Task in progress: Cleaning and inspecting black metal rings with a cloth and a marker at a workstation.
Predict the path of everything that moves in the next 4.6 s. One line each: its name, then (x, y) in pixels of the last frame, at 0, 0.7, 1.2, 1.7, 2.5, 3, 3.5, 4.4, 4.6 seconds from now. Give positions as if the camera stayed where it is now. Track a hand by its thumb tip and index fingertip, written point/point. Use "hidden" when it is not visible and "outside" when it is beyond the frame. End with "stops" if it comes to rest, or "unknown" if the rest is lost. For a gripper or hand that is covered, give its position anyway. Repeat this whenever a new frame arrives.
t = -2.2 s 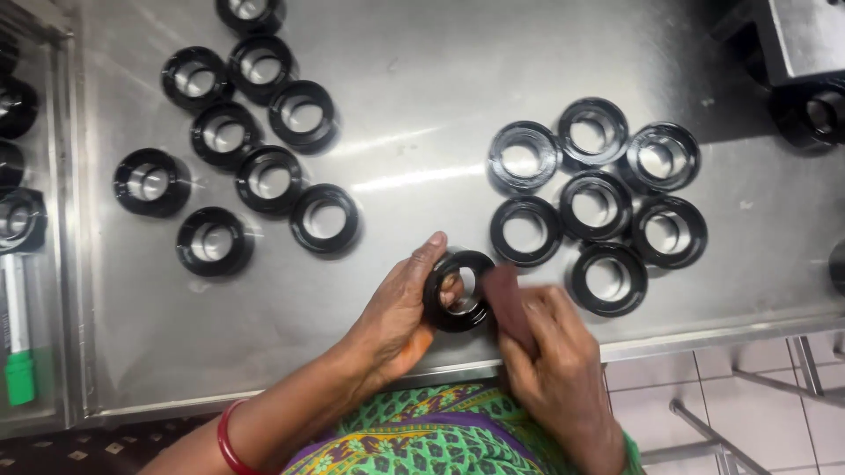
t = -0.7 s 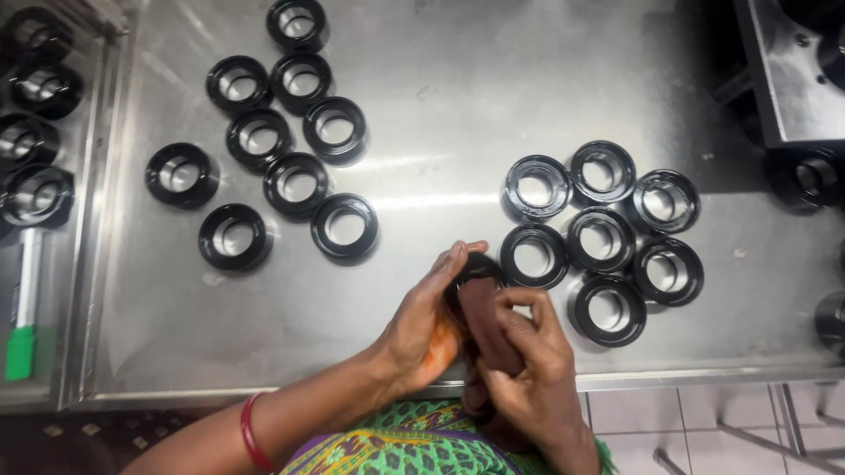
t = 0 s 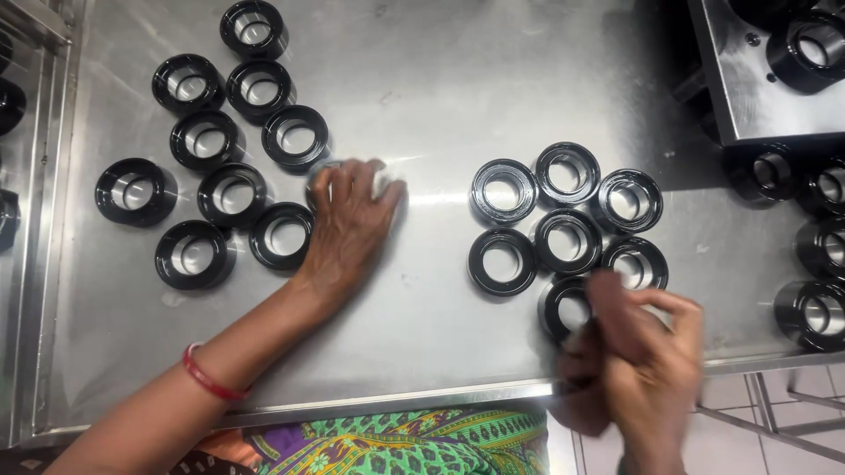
brown cloth: (601, 343) (607, 339) (513, 336) (523, 310) (578, 320) (618, 334) (464, 330) (493, 321) (508, 321)
black metal ring: (341, 189) (313, 198) stops
black metal ring: (502, 261) (488, 266) (441, 265) (471, 290) (424, 229) (339, 124) stops
black metal ring: (503, 191) (503, 191) (503, 191) (503, 191) (503, 191) (507, 198) (461, 261) (506, 315) (493, 306)
left hand: (391, 208)/(399, 189) (514, 311)/(499, 282) (411, 215)/(428, 249) (491, 339)/(473, 315) (452, 267)/(452, 242) (500, 263)/(492, 220) (435, 208)/(444, 244) (500, 393)/(491, 341) (509, 357)/(494, 337)
right hand: (603, 338)/(597, 306) (624, 320)/(614, 292) (517, 342)/(499, 307) (503, 304)/(526, 262) (571, 279)/(582, 252) (637, 289)/(648, 270) (481, 334)/(472, 311) (479, 310)/(478, 278) (488, 297)/(500, 259)

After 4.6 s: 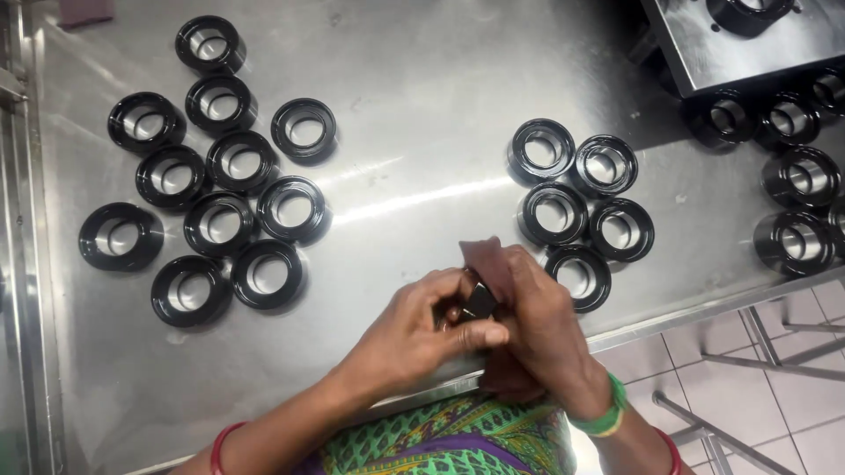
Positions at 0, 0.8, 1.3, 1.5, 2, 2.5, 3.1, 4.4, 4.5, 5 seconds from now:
brown cloth: (499, 310) (589, 336) (604, 317) (515, 301) (471, 326) (487, 372) (469, 349) (510, 321) (467, 313) (484, 297)
black metal ring: (475, 301) (406, 252) (332, 186) stops
black metal ring: (552, 214) (552, 214) (503, 236) (460, 264) (427, 299) (476, 340) (447, 292) (316, 257) stops
black metal ring: (577, 278) (577, 278) (577, 278) (577, 278) (577, 278) (577, 278) (577, 278) (439, 271) (437, 301) (448, 314)
left hand: (503, 347)/(487, 328) (434, 282)/(428, 224) (531, 276)/(516, 247) (480, 253)/(460, 263) (423, 254)/(438, 286) (484, 283)/(488, 297) (431, 252)/(475, 252) (462, 293)/(431, 287) (428, 248)/(459, 287) (443, 272)/(436, 308)
right hand: (476, 290)/(483, 250) (602, 310)/(603, 290) (636, 285)/(643, 262) (521, 300)/(518, 264) (479, 288)/(457, 267) (492, 278)/(494, 310) (455, 324)/(475, 301) (509, 305)/(512, 274) (463, 319)/(461, 285) (482, 281)/(487, 266)

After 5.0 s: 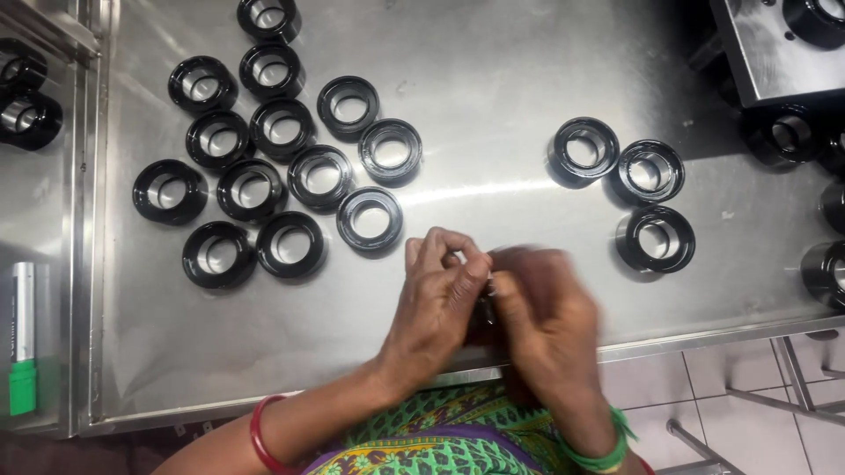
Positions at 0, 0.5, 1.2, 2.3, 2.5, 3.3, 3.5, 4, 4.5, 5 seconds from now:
brown cloth: (518, 290) (509, 346) (618, 348) (504, 323) (512, 317) (529, 336) (543, 361) (694, 381) (619, 296) (471, 326)
black metal ring: (485, 301) (484, 323) (448, 222) (334, 178) stops
black metal ring: (656, 239) (656, 239) (656, 239) (483, 272) (474, 299) (545, 319) (565, 287) (404, 132) (379, 121) (379, 121)
black metal ring: (584, 149) (584, 149) (584, 149) (584, 149) (584, 149) (584, 149) (584, 149) (584, 149) (540, 207) (439, 270)
left hand: (478, 261)/(467, 297) (485, 257)/(504, 278) (475, 246)/(466, 210) (457, 219)/(468, 252) (476, 245)/(504, 271) (490, 246)/(519, 254) (546, 250)/(555, 232) (423, 143)/(400, 124) (558, 234)/(541, 210) (429, 223)/(453, 263)
right hand: (517, 274)/(522, 260) (555, 279)/(513, 301) (646, 329)/(633, 293) (505, 332)/(507, 308) (505, 281)/(504, 262) (567, 283)/(544, 289) (535, 304)/(539, 298) (762, 334)/(749, 322) (641, 266)/(649, 252) (463, 317)/(465, 301)

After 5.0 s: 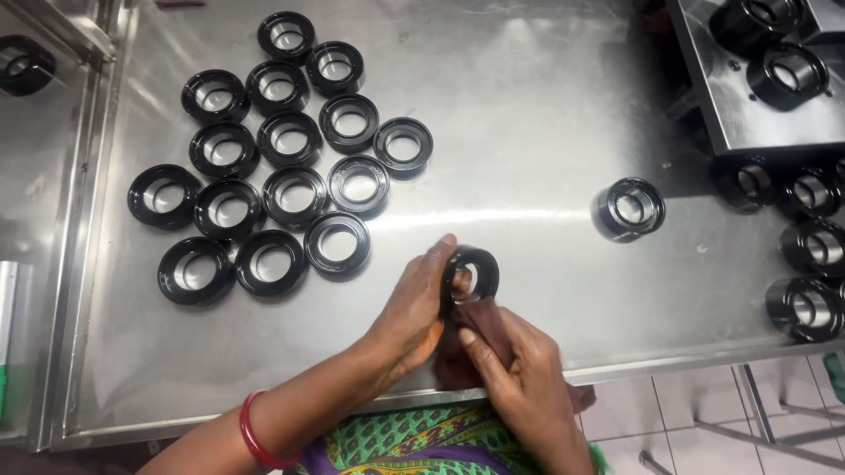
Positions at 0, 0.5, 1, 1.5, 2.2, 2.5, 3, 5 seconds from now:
brown cloth: (478, 338) (528, 377) (548, 364) (652, 372) (581, 322) (517, 358) (556, 354) hidden
black metal ring: (470, 277) (554, 344) (572, 309) (454, 185) (448, 196) stops
black metal ring: (630, 207) (630, 207) (630, 207) (630, 207) (546, 264) (496, 284) (519, 308) (368, 196)
left hand: (445, 236)/(464, 277) (545, 291)/(549, 325) (493, 261)/(527, 269) (451, 213)/(455, 180) (554, 276)/(523, 273) (464, 230)/(472, 257) (502, 268)/(500, 302) (422, 199)/(408, 167)
right hand: (472, 329)/(473, 314) (589, 274)/(550, 311) (627, 294)/(562, 302) (724, 301)/(698, 303) (578, 304)/(587, 289) (530, 319)/(546, 311) (579, 296)/(570, 279) unknown

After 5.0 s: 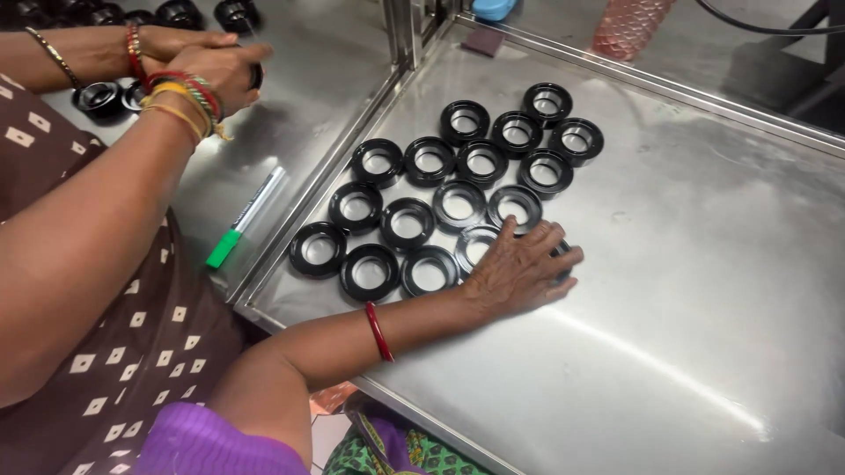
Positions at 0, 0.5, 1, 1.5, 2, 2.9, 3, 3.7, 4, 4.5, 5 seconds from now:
brown cloth: hidden hidden hidden outside outside outside outside outside outside outside (629, 435)
black metal ring: (548, 257) (535, 230) stops
black metal ring: hidden hidden hidden hidden hidden (701, 363) (701, 363) (614, 330) (580, 338) (577, 358) (618, 405)
black metal ring: hidden hidden hidden hidden hidden (817, 399) (801, 399) (688, 351) stops
left hand: (575, 285)/(575, 253) outside/(724, 443) outside outside outside outside outside (659, 380)/(647, 331) (615, 364)/(589, 351) (573, 308)/(571, 346) (629, 334)/(618, 381)

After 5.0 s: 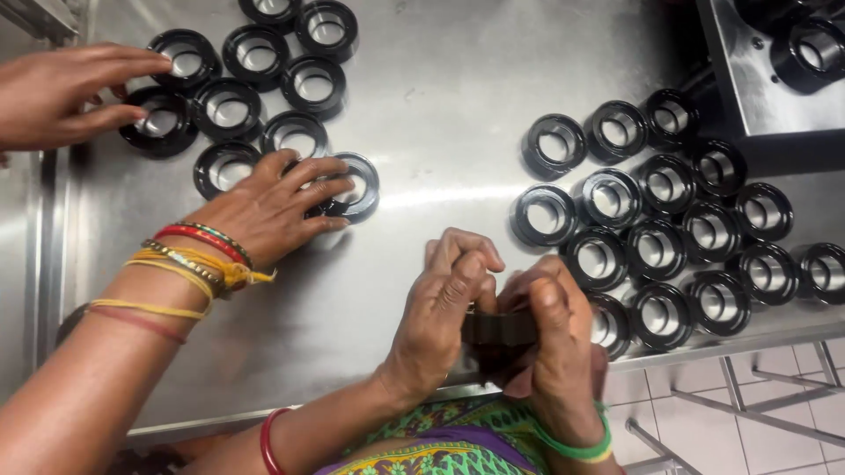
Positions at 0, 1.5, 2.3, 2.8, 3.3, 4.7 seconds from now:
brown cloth: (522, 336) (638, 375) (530, 315) (502, 352) (472, 329) (511, 325)
black metal ring: (499, 326) (302, 180) (302, 180) hidden hidden hidden
black metal ring: (544, 215) (504, 247) (491, 288) (493, 321) (443, 288) (367, 175)
black metal ring: (553, 144) (553, 144) (553, 144) (553, 144) (553, 144) (472, 322)
left hand: (476, 264)/(490, 303) (528, 288)/(514, 262) (500, 270)/(503, 276) (466, 255)/(482, 283) (425, 231)/(482, 239) (458, 254)/(471, 278)
right hand: (528, 281)/(513, 295) (687, 345)/(670, 325) (520, 278)/(521, 273) (541, 263)/(505, 298) (488, 341)/(478, 306) (518, 301)/(524, 291)

